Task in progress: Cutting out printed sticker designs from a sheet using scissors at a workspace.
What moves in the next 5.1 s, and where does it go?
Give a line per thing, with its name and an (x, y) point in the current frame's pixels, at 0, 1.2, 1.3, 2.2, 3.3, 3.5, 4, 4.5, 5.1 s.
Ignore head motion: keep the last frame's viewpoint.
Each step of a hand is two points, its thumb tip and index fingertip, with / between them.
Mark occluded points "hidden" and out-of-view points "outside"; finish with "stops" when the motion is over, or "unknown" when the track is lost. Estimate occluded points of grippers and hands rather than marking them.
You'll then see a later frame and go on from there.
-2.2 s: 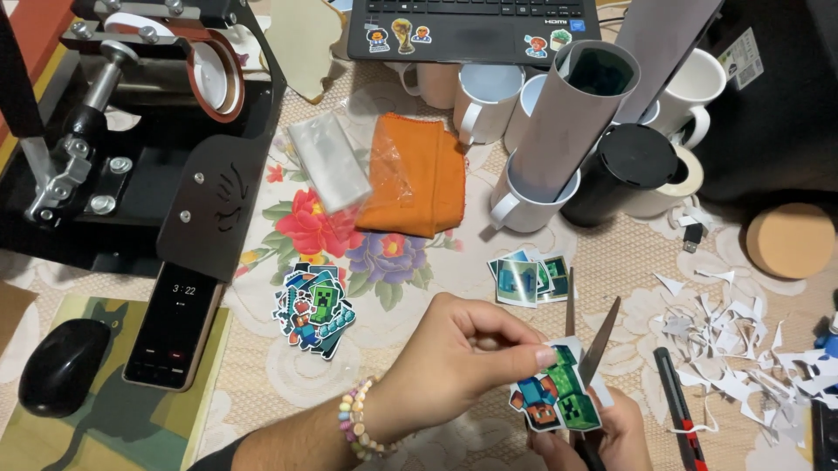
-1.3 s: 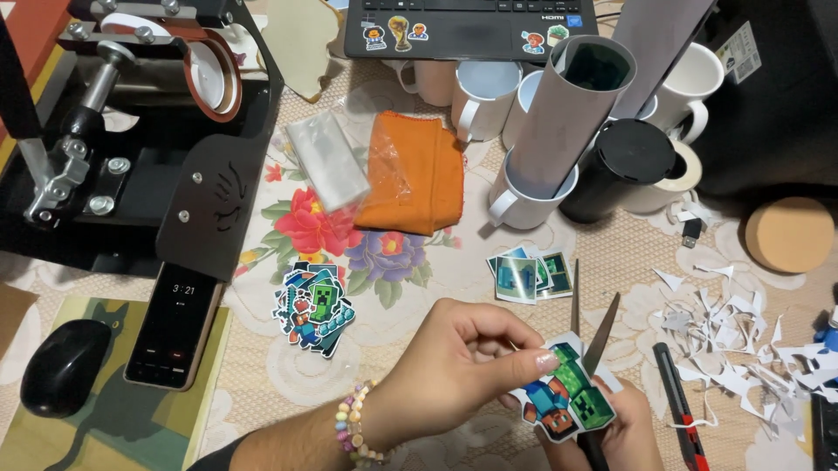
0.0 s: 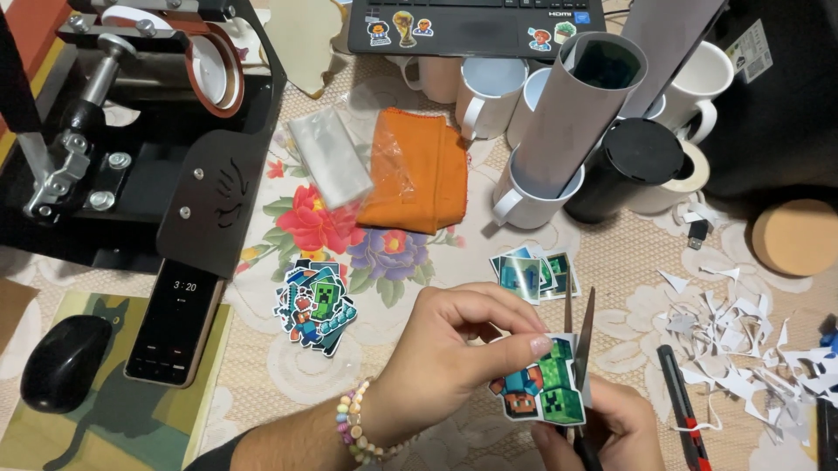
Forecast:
Minecraft Steve and creeper sticker: (542, 383) (540, 365) (541, 366) (542, 354) (528, 347) (528, 347) (518, 341) (520, 338) (526, 339)
left hand: (547, 345)/(539, 344) (553, 363)/(561, 353) (555, 366)/(557, 355) (559, 359)/(546, 379) (554, 343)/(539, 385) (553, 342)/(539, 381) (540, 345)/(503, 362) (544, 346)/(486, 363) (561, 365)/(542, 404)
right hand: (524, 410)/(515, 386) (522, 397)/(530, 336) (521, 395)/(527, 345) (536, 401)/(558, 407) (531, 404)/(550, 407) (532, 405)/(551, 407) (529, 416)/(553, 423) (532, 416)/(557, 426) (531, 411)/(554, 420)

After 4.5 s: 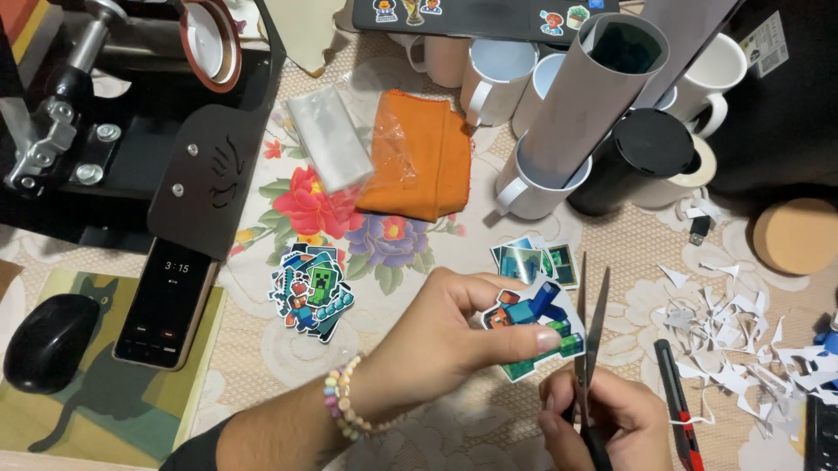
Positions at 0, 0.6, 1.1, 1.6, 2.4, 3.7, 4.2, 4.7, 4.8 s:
Minecraft Steve and creeper sticker: (530, 330) (536, 331) (532, 327) (531, 325) (531, 336) (537, 350) (538, 353) (529, 357) (529, 357)
left hand: (556, 339)/(494, 354) (572, 359)/(552, 397) (561, 361)/(544, 367) (554, 359)/(549, 348) (547, 333)/(550, 327) (557, 348)/(558, 344) (561, 354)/(558, 351) (551, 359)/(540, 357) (551, 359)/(533, 364)
right hand: (533, 408)/(558, 419) (534, 403)/(557, 413) (532, 415)/(560, 423) (531, 416)/(554, 424) (531, 415)/(556, 420) (536, 409)/(554, 412) (534, 402)/(525, 374) (541, 405)/(533, 392) (540, 406)/(525, 370)

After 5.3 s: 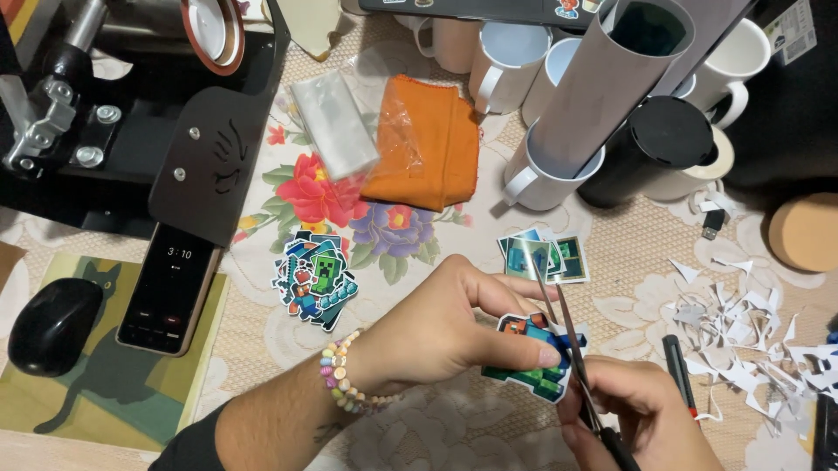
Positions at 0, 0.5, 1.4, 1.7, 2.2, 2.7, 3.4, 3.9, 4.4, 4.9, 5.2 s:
black-handled scissors: (583, 385) (583, 384) (584, 382) (593, 371) (596, 368) (596, 363) (596, 363) (587, 372) (579, 390) (611, 369) (657, 353)
Minecraft Steve and creeper sticker: (530, 356) (532, 356) (539, 359) (570, 373) (581, 385) (586, 387) (587, 393) (561, 397) (538, 404) (533, 391) (559, 346)
left hand: (555, 361)/(552, 351) (557, 363)/(562, 345) (563, 333)/(547, 346) (567, 349)/(559, 346) (573, 355)/(563, 356) (574, 359)/(566, 354) (577, 364)/(569, 359) (555, 368)/(542, 361) (541, 381)/(536, 369) (545, 372)/(542, 374) (595, 363)/(584, 384)
right hand: (561, 421)/(577, 428) (557, 417)/(572, 423) (552, 407)/(529, 373) (548, 410)/(539, 394) (549, 397)/(542, 383) (548, 398)/(553, 398) (556, 380)/(561, 390) (550, 408)/(528, 372) (547, 425)/(534, 408) (552, 398)/(587, 403) (582, 363)/(619, 381)

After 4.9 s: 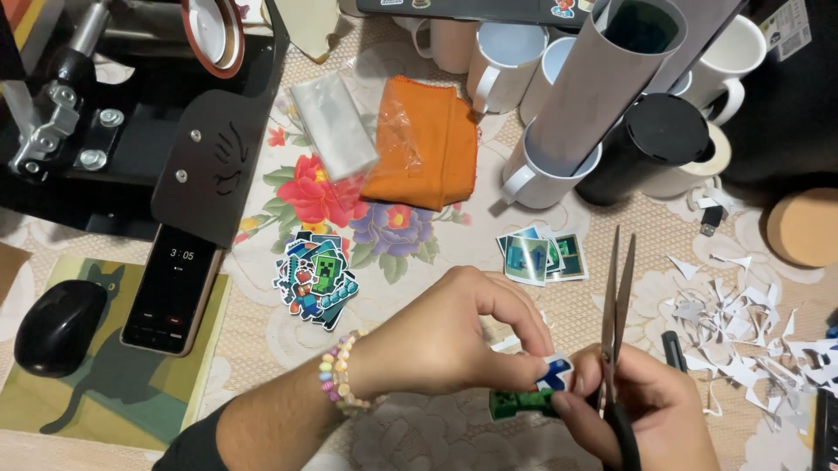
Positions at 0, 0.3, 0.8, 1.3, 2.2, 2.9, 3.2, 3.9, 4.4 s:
black-handled scissors: (610, 366) (655, 350) (577, 367) (581, 363) (585, 361) (586, 364) (583, 363) (568, 365) (571, 367)
Minecraft Steve and creeper sticker: (532, 389) (558, 343) (537, 314) (544, 319) (550, 317) (550, 315) (552, 302) (556, 290) (561, 306)
left hand: (544, 369)/(540, 371) (592, 359)/(581, 380) (562, 320)/(552, 334) (562, 326)/(527, 347) (575, 327)/(545, 348) (579, 336)/(556, 365) (566, 324)/(565, 327) (564, 307)/(466, 316) (564, 324)/(465, 321)
right hand: (551, 396)/(587, 400) (581, 360)/(618, 379) (521, 391)/(546, 399) (525, 386)/(551, 392) (530, 381)/(554, 396) (529, 384)/(559, 397) (529, 388)/(561, 402) (517, 399)/(551, 411) (519, 402)/(560, 412)

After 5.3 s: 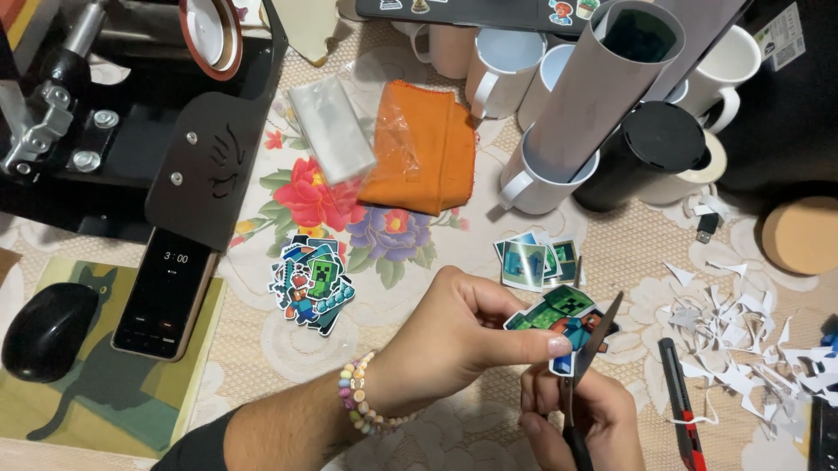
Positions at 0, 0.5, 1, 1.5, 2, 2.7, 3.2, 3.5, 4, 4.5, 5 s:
black-handled scissors: (572, 382) (563, 381) (571, 378) (574, 375) (576, 369) (564, 376) (574, 373) (581, 369) (583, 367) (579, 368) (577, 369)
Minecraft Steve and creeper sticker: (559, 326) (547, 326) (550, 335) (552, 336) (551, 336) (529, 348) (546, 358) (557, 369) (561, 372) (559, 370) (560, 365)
left hand: (568, 347)/(476, 345) (554, 326)/(504, 348) (558, 341)/(517, 357) (559, 338)/(508, 355) (565, 344)/(553, 359) (553, 331)/(547, 331) (559, 338)/(555, 343) (563, 351)/(558, 349) (563, 353)/(553, 352) (563, 350)/(549, 346) (562, 347)/(547, 345)
right hand: (521, 405)/(558, 420) (513, 409)/(548, 419) (519, 408)/(552, 419) (522, 408)/(548, 413) (523, 403)/(558, 415) (518, 408)/(545, 417) (528, 409)/(538, 403) (523, 393)/(532, 383) (529, 398)/(540, 363) stops

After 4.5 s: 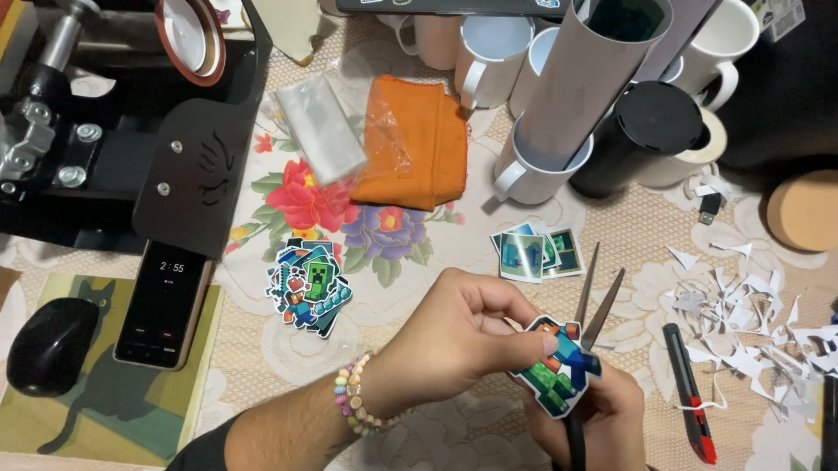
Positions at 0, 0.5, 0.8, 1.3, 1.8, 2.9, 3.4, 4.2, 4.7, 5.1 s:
black-handled scissors: (579, 360) (577, 361) (621, 351) (650, 347) (571, 359) (568, 355) (592, 328) (533, 359) (442, 387) (408, 340)
Minecraft Steve and creeper sticker: (554, 365) (554, 361) (547, 346) (546, 345) (544, 353) (547, 349) (495, 349) (300, 276) (301, 292) (301, 292)
left hand: (556, 345)/(544, 341) (555, 342)/(541, 340) (548, 325)/(534, 318) (559, 322)/(554, 323) (553, 325)/(548, 329) (553, 327)/(546, 327) (513, 335)/(507, 329) (337, 260)/(312, 223) (445, 358)/(459, 383) (407, 312)/(415, 340)
right hand: (521, 385)/(535, 355) (522, 389)/(535, 355) (565, 368)/(581, 374) (593, 367)/(606, 365) (520, 386)/(528, 376) (518, 371)/(528, 367) (538, 346)/(563, 348) (500, 398)/(514, 392) (488, 438)/(478, 393) (498, 350)/(524, 304)

